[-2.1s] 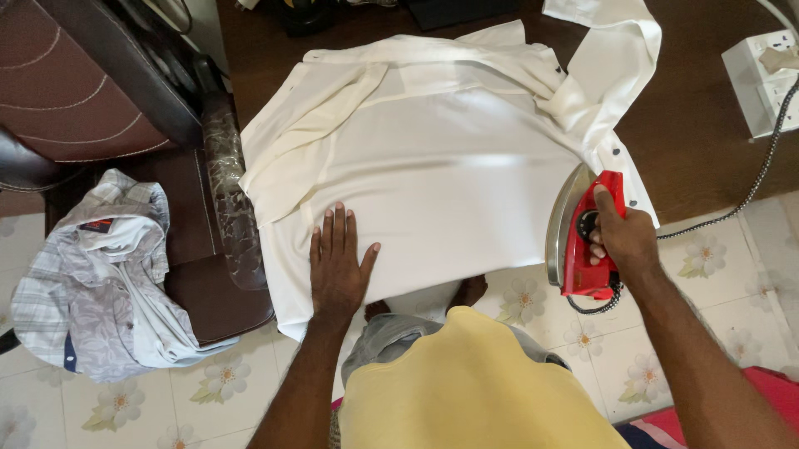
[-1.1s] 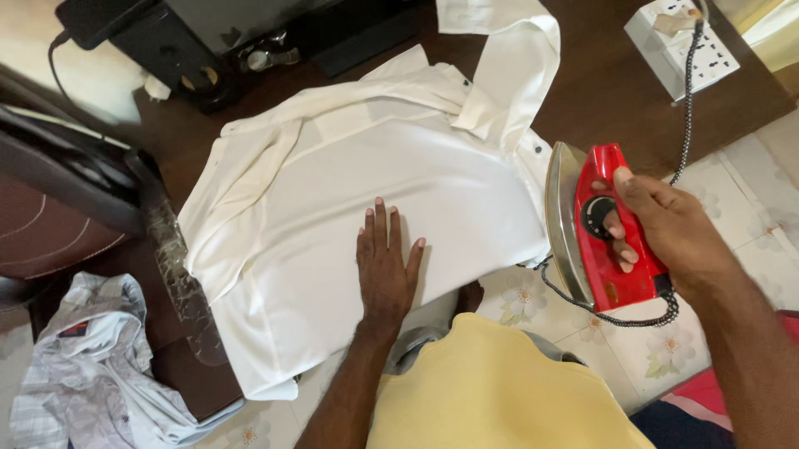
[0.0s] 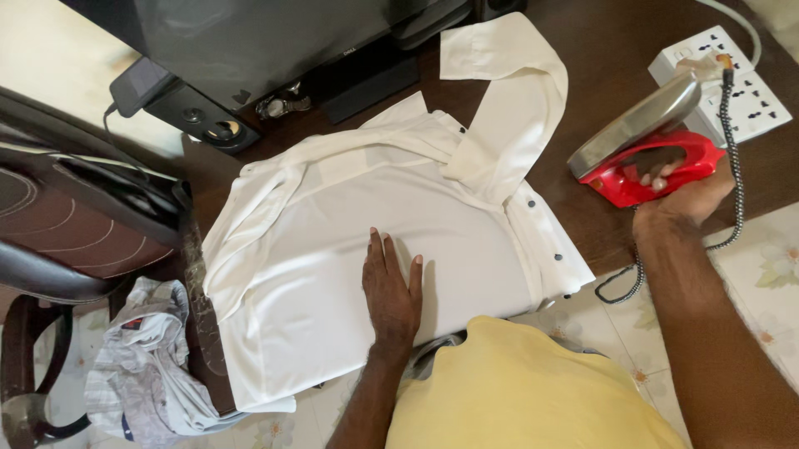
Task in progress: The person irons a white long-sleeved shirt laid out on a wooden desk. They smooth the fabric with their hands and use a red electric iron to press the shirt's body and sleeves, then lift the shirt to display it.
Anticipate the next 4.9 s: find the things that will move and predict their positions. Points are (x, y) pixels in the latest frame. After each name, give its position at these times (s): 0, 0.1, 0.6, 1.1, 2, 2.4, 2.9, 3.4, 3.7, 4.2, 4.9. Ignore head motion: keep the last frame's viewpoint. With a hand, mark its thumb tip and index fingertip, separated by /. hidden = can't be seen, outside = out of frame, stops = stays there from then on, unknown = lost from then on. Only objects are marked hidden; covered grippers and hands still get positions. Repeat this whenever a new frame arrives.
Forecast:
red electric iron: (647, 147) (650, 148) (657, 154) (610, 176) stops
white long-sleeved shirt: (375, 243) (375, 243) (375, 243) (375, 243) (362, 234) (362, 223) (373, 233) (354, 240) stops
left hand: (418, 259)/(384, 237) (414, 261)/(381, 239) (399, 269)/(367, 249) (329, 291)/(299, 276) (279, 271)/(252, 255) (279, 237)/(254, 222) (280, 218)/(254, 202) (263, 309)/(234, 299) (276, 322)/(240, 315) (270, 343)/(232, 335) (254, 307)/(223, 297)
right hand: (740, 154)/(689, 151) (745, 161)/(691, 164) (737, 177)/(686, 165) (607, 220)/(602, 213) (382, 210)/(396, 174) (371, 179)/(389, 146) (373, 163)/(380, 129) (409, 266)/(423, 235) (427, 270)/(442, 238) (448, 266)/(465, 241) (426, 247)/(435, 222)

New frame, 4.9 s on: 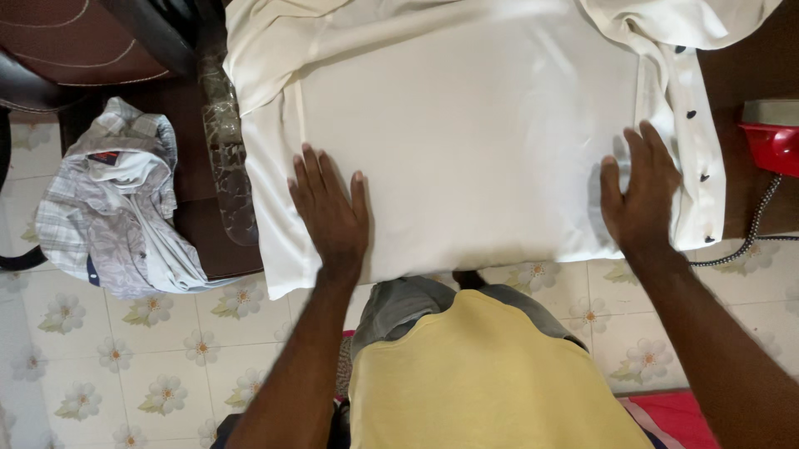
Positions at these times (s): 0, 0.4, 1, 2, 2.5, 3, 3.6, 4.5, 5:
white long-sleeved shirt: (472, 127) (466, 133) (465, 144) (463, 143) (463, 134) (476, 99) stops
left hand: (359, 177)/(319, 153) (366, 109)/(328, 74) (372, 115)/(334, 87) (358, 213)/(308, 196) (365, 217)/(315, 195) (403, 175)/(385, 154) (468, 139)/(494, 149) (754, 157)/(773, 190) (751, 145)/(768, 176)
right hand: (608, 163)/(631, 133) (568, 92)/(604, 50) (537, 100)/(569, 54) (571, 186)/(607, 151) (567, 194)/(605, 161) (582, 181)/(612, 150) (654, 173)/(596, 162) outside outside

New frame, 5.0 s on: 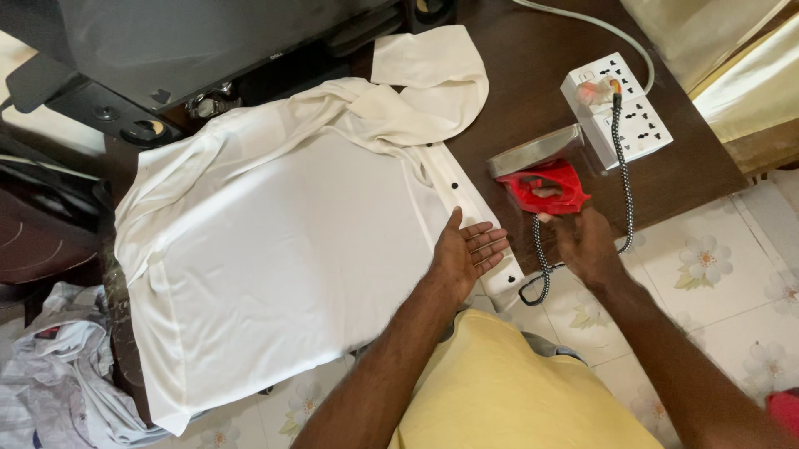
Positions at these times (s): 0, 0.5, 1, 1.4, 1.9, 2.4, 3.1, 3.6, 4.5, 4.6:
red electric iron: (541, 175) (556, 163) (549, 246) (399, 283) (205, 295) (185, 291) (183, 291) (192, 288) (193, 278) (194, 276)
left hand: (456, 211)/(493, 225) (426, 225)/(463, 236) (361, 261)/(398, 264) (245, 301)/(287, 290) (95, 351)/(136, 325) (84, 346)/(129, 317) (88, 342)/(137, 314) (95, 341)/(141, 313) (170, 329)/(157, 288) (170, 330)/(157, 288)
right hand: (547, 216)/(550, 204) (551, 204)/(552, 176) (552, 240)/(538, 226) (357, 263)/(354, 262) (124, 282)/(147, 300) (114, 277)/(137, 293) (112, 276)/(140, 290) (119, 274)/(151, 290) (126, 265)/(156, 287) (128, 264)/(157, 289)

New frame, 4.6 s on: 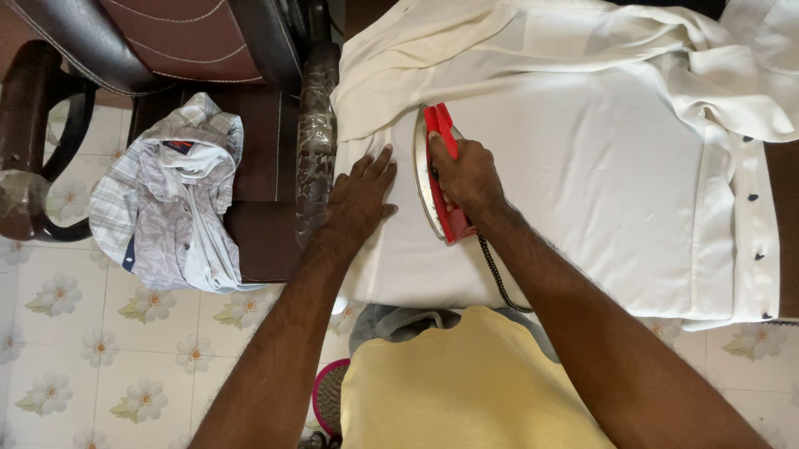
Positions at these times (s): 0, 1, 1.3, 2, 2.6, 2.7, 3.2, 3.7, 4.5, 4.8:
red electric iron: (441, 172) (472, 180) (481, 182) (526, 180) (559, 192) (564, 200) (587, 203) (612, 199) (657, 214) (677, 204)
left hand: (392, 216)/(393, 163) (381, 210)/(395, 158) (398, 215)/(390, 167) (401, 212)/(391, 186) (404, 214)/(391, 188) (403, 212)/(391, 185) stops
right hand: (435, 139)/(440, 179) (471, 140)/(475, 185) (481, 141)/(484, 187) (532, 139)/(526, 185) (573, 148)/(564, 194) (579, 155)/(569, 199) (607, 159)/(595, 204) (635, 153)/(621, 199) (690, 167)/(668, 210) (716, 160)/(690, 197)

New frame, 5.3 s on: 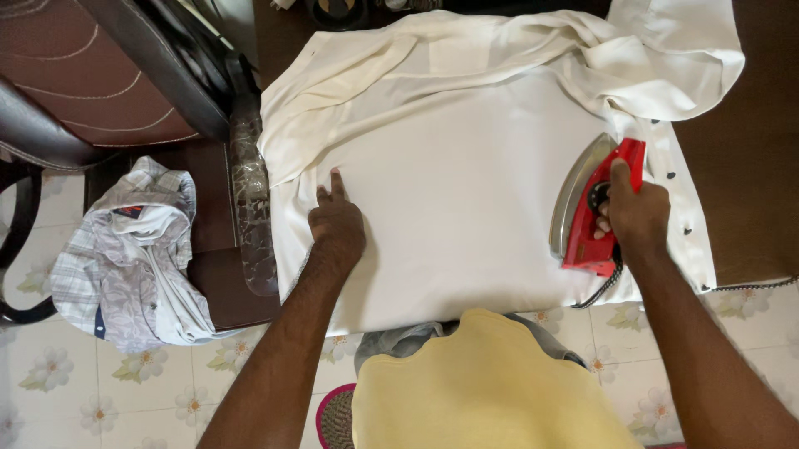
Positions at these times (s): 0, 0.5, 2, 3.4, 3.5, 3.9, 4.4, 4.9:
red electric iron: (595, 206) (596, 211) (602, 255) (377, 292) (393, 289) (434, 285) (355, 264) (346, 275)
left hand: (349, 236)/(336, 210) (350, 235)/(336, 213) (362, 250)/(337, 185) (332, 222)/(341, 201) (333, 231)/(339, 202) (327, 293)/(322, 236) (321, 317)/(304, 250) (315, 308)/(304, 256)
right hand: (617, 161)/(606, 197) (614, 169)/(608, 207) (618, 194)/(621, 255) (353, 308)/(410, 305) (373, 301)/(421, 304) (420, 249)/(453, 287) (347, 227)/(364, 263) (335, 244)/(341, 280)

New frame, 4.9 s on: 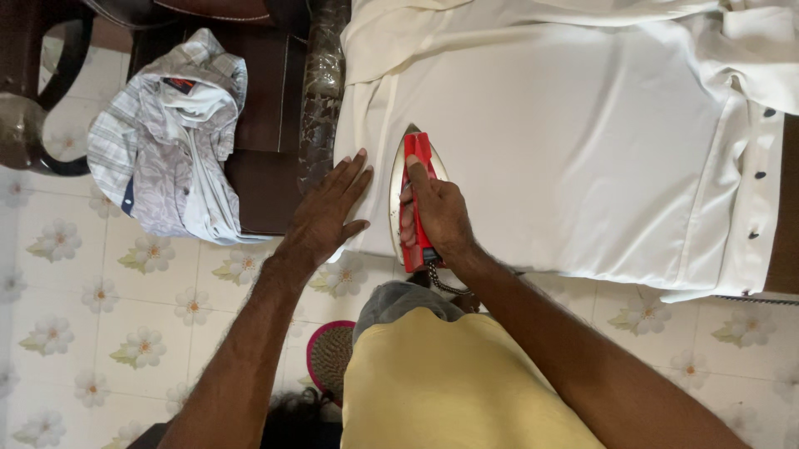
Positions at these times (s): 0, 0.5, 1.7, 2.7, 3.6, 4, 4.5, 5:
red electric iron: (416, 197) (455, 196) (518, 215) (609, 225) (678, 235) (675, 243) (687, 235) (690, 293)
left hand: (367, 229)/(367, 172) (365, 227)/(368, 179) (398, 255)/(373, 207) (400, 256)/(377, 207) (400, 257)/(378, 206) (399, 255)/(378, 204) (401, 252)/(377, 201) (398, 239)/(377, 197)
right hand: (413, 160)/(408, 202) (454, 152)/(450, 202) (527, 168)/(520, 217) (641, 178)/(618, 223) (735, 188)/(700, 229) (734, 197)/(698, 235) (747, 188)/(714, 229) (740, 265)/(706, 302)

